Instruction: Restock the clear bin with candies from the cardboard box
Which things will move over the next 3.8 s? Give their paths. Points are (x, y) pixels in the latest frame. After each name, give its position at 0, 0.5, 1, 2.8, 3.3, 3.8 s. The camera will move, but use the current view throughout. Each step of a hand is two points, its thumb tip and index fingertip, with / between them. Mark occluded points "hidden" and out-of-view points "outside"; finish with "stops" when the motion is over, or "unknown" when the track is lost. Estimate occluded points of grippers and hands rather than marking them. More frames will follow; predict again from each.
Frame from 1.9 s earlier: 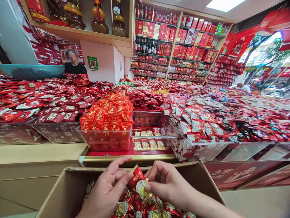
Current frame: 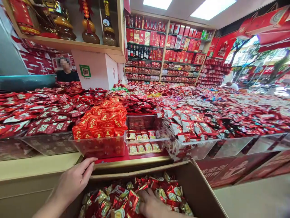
left hand: (93, 163)/(96, 158) (145, 203)/(148, 189) (137, 195)/(140, 190) unknown
right hand: (141, 215)/(140, 211) (142, 188)/(148, 190) (146, 185)/(145, 185) unknown

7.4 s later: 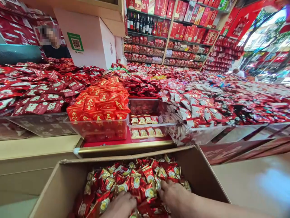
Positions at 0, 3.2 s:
right hand: (172, 211)/(163, 198) (133, 120)/(135, 121)

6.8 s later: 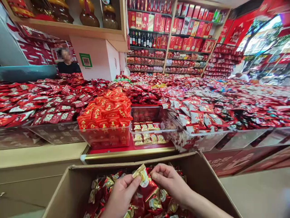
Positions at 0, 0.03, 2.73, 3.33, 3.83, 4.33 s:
red and gold wrapped candy: hidden hidden hidden hidden (154, 190) (151, 184)
red and gold wrapped candy: hidden hidden hidden hidden (141, 186) (137, 190)
right hand: (151, 177)/(152, 180) (151, 180)/(151, 179) (142, 135)/(141, 137) unknown

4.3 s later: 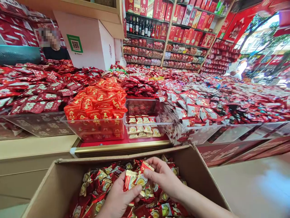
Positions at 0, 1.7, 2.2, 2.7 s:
red and gold wrapped candy: (130, 181) hidden (121, 184) (134, 192)
right hand: (144, 169)/(146, 169) (151, 125)/(150, 125) (146, 115)/(147, 115) (138, 182)/(138, 183)

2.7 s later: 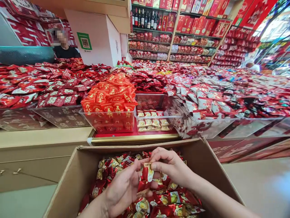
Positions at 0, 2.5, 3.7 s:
right hand: (151, 167)/(150, 168) (138, 101)/(139, 102) (147, 169)/(150, 169)

